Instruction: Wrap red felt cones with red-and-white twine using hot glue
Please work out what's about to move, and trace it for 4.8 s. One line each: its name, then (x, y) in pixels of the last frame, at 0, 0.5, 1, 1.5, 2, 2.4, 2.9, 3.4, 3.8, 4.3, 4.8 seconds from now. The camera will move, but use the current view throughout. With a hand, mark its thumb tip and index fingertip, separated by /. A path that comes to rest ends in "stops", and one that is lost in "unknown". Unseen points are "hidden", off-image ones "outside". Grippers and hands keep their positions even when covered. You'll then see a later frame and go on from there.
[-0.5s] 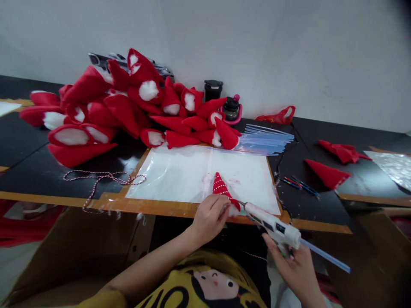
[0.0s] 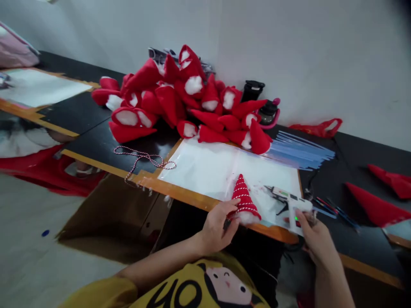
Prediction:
red felt cone with twine spiral: (243, 200) (238, 204) (247, 203) (250, 202) (251, 203) (253, 203) (254, 201) (253, 200) (253, 200) (251, 199) (247, 198)
red-and-white twine: (244, 209) (242, 212) (249, 220) (250, 221) (250, 221) (248, 227) hidden hidden hidden hidden hidden
small metal thread snips: hidden hidden (260, 241) hidden hidden hidden (272, 230) (273, 224) (277, 217) (272, 223) (264, 223)
left hand: (237, 221)/(240, 209) (233, 217)/(235, 211) (239, 227)/(246, 224) (241, 231)/(249, 231) (239, 235)/(246, 236) (237, 235)/(243, 235) (250, 218)/(248, 217) (243, 216)/(246, 213) (244, 209)/(242, 211) (245, 223)/(255, 213) (241, 215)/(246, 213)

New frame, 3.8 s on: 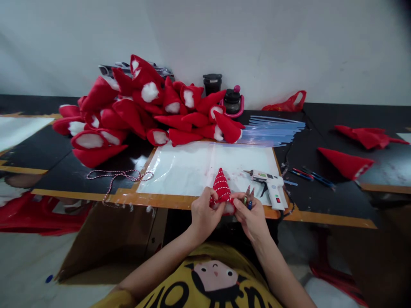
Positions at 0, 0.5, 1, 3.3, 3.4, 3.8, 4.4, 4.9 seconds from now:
white hot glue gun: (272, 184) (272, 184) (272, 184) hidden (280, 185) (260, 198) (269, 204) (268, 203)
red felt cone with twine spiral: (222, 188) (219, 188) (217, 189) hidden hidden (140, 226) stops
stuffed red felt cone: (88, 140) (88, 140) (88, 140) (143, 164) (155, 169) (200, 182) (202, 191) (204, 189)
small metal thread snips: (249, 198) (245, 205) (240, 207) hidden (293, 207) (273, 227) (279, 240) (278, 234)
left hand: (221, 199)/(218, 201) (223, 212)/(229, 200) (217, 206)/(220, 203) (129, 170)/(127, 164) (138, 179)/(143, 175) (179, 183)/(203, 187) (183, 191)/(205, 195) (186, 189)/(205, 187)

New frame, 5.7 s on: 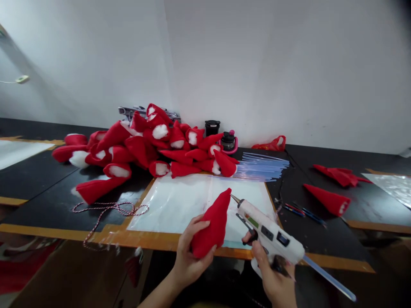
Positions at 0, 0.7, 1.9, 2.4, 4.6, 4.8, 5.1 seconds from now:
white hot glue gun: (270, 234) (263, 207) (269, 215) stops
stuffed red felt cone: (212, 226) (214, 222) (227, 240) (229, 244) (255, 259) (238, 240) (233, 237)
red-and-white twine: hidden hidden (207, 234) (211, 233) (247, 220) (237, 216) (228, 219)
small metal thread snips: (281, 266) hidden (243, 243) (242, 253) hidden (261, 234) (260, 240)
left hand: (214, 247)/(207, 225) (216, 243)/(214, 223) (225, 205)/(219, 198) (225, 202)/(219, 197) (248, 243)/(251, 244) (241, 236)/(238, 228) (231, 231)/(232, 224)
right hand: (253, 239)/(253, 237) (263, 208)/(259, 214) (233, 242)/(240, 219) (235, 248)/(240, 215) unknown

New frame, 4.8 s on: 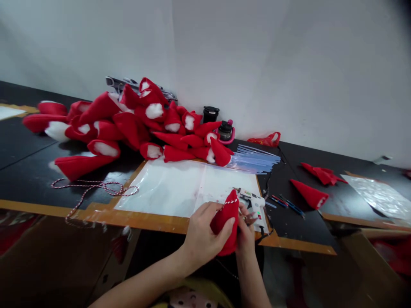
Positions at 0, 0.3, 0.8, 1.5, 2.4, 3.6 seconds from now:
stuffed red felt cone: (227, 224) (222, 221) (223, 226) (224, 236) (199, 206) (253, 192)
red-and-white twine: (229, 203) (220, 204) (222, 205) (224, 208) (225, 198) (277, 276)
small metal thread snips: (249, 220) (247, 225) (247, 227) (253, 223) (243, 200) (289, 207)
left hand: (231, 220)/(228, 213) (222, 216)/(224, 209) (217, 209)/(220, 210) (224, 223)/(228, 219) (215, 210)/(220, 216) outside
right hand: (239, 214)/(232, 203) (231, 216)/(233, 203) (230, 216)/(232, 205) (234, 220)/(233, 208) (222, 204)/(226, 193) (270, 202)/(275, 197)

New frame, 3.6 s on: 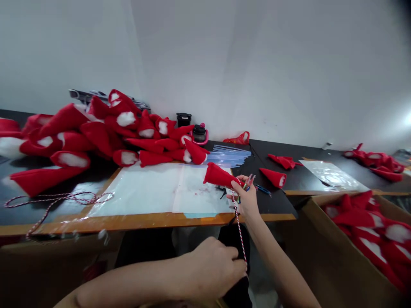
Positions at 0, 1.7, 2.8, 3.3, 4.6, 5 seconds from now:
stuffed red felt cone: (220, 177) (296, 194) (308, 243) (317, 199) (313, 203) (281, 221)
red-and-white twine: (241, 235) (261, 212) (272, 209) (291, 251) (277, 242) (277, 200)
small metal thread snips: (248, 183) (362, 223) (401, 266) (366, 228) (357, 235) (329, 249)
left hand: (238, 276)/(235, 276) (262, 213)/(258, 220) (263, 201)/(258, 205) (269, 285)/(264, 286) (256, 270)/(257, 274) (274, 189)/(274, 193)
right hand: (233, 181)/(239, 179) (333, 216)/(330, 204) (356, 256)/(349, 244) (337, 213)/(344, 210) (336, 218)/(342, 215) (310, 240)/(307, 232)

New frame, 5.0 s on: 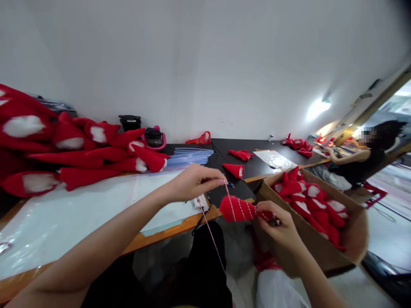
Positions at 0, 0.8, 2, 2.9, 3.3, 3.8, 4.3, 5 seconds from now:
stuffed red felt cone: (239, 210) (249, 194) (226, 204) (178, 219) (143, 227) (129, 234) (107, 247) (111, 263)
red-and-white twine: (228, 192) (226, 210) (195, 211) (168, 229) (140, 233) (126, 246) (102, 264) (102, 285)
small metal thread snips: (273, 221) (282, 206) (257, 210) (205, 193) (158, 249) (149, 257) (125, 274) (154, 228)
left hand: (224, 183)/(226, 187) (229, 211)/(229, 218) (202, 196)/(204, 199) (156, 233)/(167, 223) (129, 245)/(137, 237) (108, 257)/(110, 254) (90, 281)/(87, 282) (90, 284)/(90, 269)
right hand: (261, 218)/(258, 212) (268, 205)/(272, 200) (239, 211)/(242, 207) (192, 199)/(192, 191) (155, 249)/(143, 240) (152, 253)/(140, 241) (132, 265)/(114, 249) (127, 241)/(136, 220)

